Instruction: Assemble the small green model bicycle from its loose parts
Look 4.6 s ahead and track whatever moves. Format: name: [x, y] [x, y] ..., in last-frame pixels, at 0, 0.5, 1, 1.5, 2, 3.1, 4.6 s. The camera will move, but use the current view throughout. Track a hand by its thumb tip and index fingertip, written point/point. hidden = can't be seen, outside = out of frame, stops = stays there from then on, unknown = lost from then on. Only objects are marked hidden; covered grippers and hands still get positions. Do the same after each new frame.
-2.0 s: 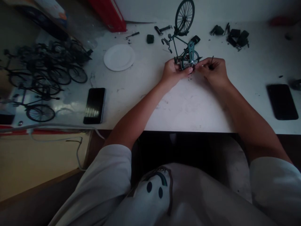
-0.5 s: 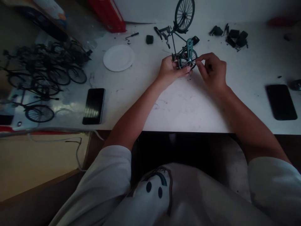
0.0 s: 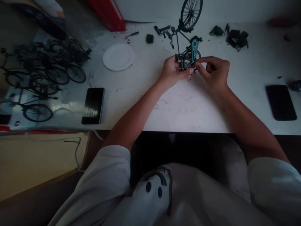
small green model bicycle: [187, 41] [189, 43] [190, 46] [189, 47] [189, 48] [189, 49] [183, 46]
small black screwdriver: [211, 67] [214, 63] [212, 63] [212, 63] [212, 64] [212, 64] [209, 56]
left hand: [198, 67]/[190, 61] [197, 71]/[191, 59] [199, 73]/[193, 62] [199, 74]/[193, 66] [196, 74]/[192, 68] [195, 74]/[192, 68] [189, 67]/[186, 64]
right hand: [195, 60]/[195, 65] [193, 63]/[197, 65] [194, 67]/[197, 68] [194, 66]/[196, 69] [192, 66]/[196, 70] [191, 70]/[196, 70] [212, 56]/[198, 49]

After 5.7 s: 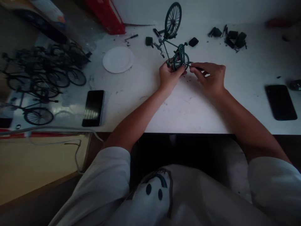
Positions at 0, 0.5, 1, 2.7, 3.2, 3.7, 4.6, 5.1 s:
small green model bicycle: [174, 45] [174, 46] [175, 46] hidden [183, 51] [181, 46] [184, 41] [190, 44]
small black screwdriver: [203, 72] [202, 73] [202, 73] [200, 69] [200, 69] [195, 68] [195, 66] [196, 70]
right hand: [190, 69]/[188, 67] [189, 69]/[187, 67] [190, 69]/[187, 67] [192, 66]/[195, 70] [194, 68]/[197, 72] [191, 69]/[193, 74] [194, 66]/[193, 71] [197, 53]/[193, 76]

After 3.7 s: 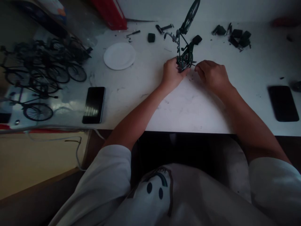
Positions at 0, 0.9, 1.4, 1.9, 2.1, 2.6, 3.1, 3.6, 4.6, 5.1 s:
small green model bicycle: [184, 44] [187, 38] [194, 41] [192, 37] [193, 34] [195, 42] [193, 42] [190, 64] [183, 58] [184, 60]
small black screwdriver: [198, 67] [198, 65] [199, 69] [199, 63] [201, 64] [200, 72] [219, 56] [223, 50] [210, 60] [204, 62]
left hand: [194, 68]/[187, 61] [189, 63]/[186, 63] [190, 64]/[190, 58] [193, 61]/[188, 60] [195, 58]/[189, 59] [189, 67]/[189, 60] [187, 65]/[183, 53] [181, 75]/[179, 63] [175, 57]/[170, 47] [171, 61]/[170, 47]
right hand: [195, 67]/[195, 72] [197, 65]/[196, 70] [201, 52]/[196, 75] [197, 62]/[195, 68] [199, 61]/[195, 72] [198, 49]/[197, 73] [224, 43]/[212, 57] [205, 57]/[214, 58] [191, 71]/[206, 66] [186, 77]/[201, 70]

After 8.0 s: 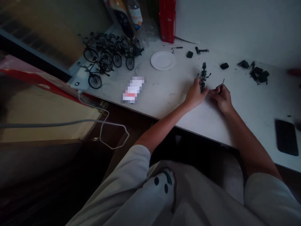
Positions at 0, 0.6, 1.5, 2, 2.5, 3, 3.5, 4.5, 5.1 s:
small green model bicycle: [211, 79] [211, 79] [203, 82] [203, 78] [199, 68] [194, 64] [194, 64] [197, 71] [197, 72]
small black screwdriver: [222, 85] [242, 84] [235, 85] [235, 86] [232, 89] hidden hidden [230, 88] [230, 88]
right hand: [210, 93]/[219, 92] [224, 84]/[235, 86] [218, 86]/[230, 89] [233, 80]/[228, 88] [229, 88]/[230, 85] [223, 80]/[230, 70] [218, 71]/[218, 68] [225, 74]/[221, 68] [241, 72]/[250, 64]

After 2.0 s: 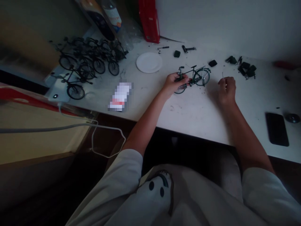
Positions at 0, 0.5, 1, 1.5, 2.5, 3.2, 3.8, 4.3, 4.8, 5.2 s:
small green model bicycle: [192, 77] [187, 67] [181, 63] [181, 63] [186, 70] stops
dark green model pannier bags: [251, 71] [251, 71] [251, 71] [251, 71] [251, 71] [251, 71] [246, 67] [246, 65] [245, 58] [232, 54]
left hand: [189, 78]/[186, 78] [181, 69]/[181, 69] [175, 66]/[175, 66] [178, 67]/[177, 66] [182, 74]/[183, 74] [183, 74]/[184, 73] [183, 74]/[184, 73] [184, 75]/[185, 74] [183, 74]/[185, 73] [183, 73]/[184, 72]
right hand: [222, 78]/[218, 85] [220, 85]/[220, 82] [213, 78]/[219, 67] [207, 69]/[208, 66] [214, 71]/[210, 65] [229, 67]/[238, 59] [239, 74]/[247, 70] [238, 73]/[251, 58] [239, 54]/[242, 53] [232, 51]/[235, 49]

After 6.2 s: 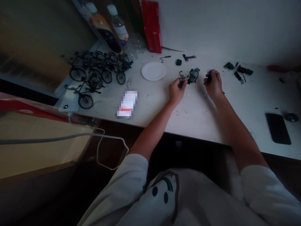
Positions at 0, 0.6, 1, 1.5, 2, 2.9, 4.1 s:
small green model bicycle: [189, 78] [192, 77] [194, 74] [196, 77] [198, 80] [189, 72] [191, 74]
dark green model pannier bags: [209, 77] [213, 76] [218, 77] [209, 75] [206, 76] [196, 69] [198, 71]
left hand: [186, 81]/[187, 80] [188, 81]/[189, 80] [188, 81]/[190, 75] [189, 83]/[193, 78] [191, 84]/[193, 82] [185, 73]/[185, 73] [188, 76]/[186, 77]
right hand: [211, 69]/[212, 74] [205, 80]/[219, 58] [212, 83]/[215, 67] [202, 81]/[209, 69] [200, 82]/[208, 72] [222, 80]/[223, 73] [229, 67]/[227, 71]

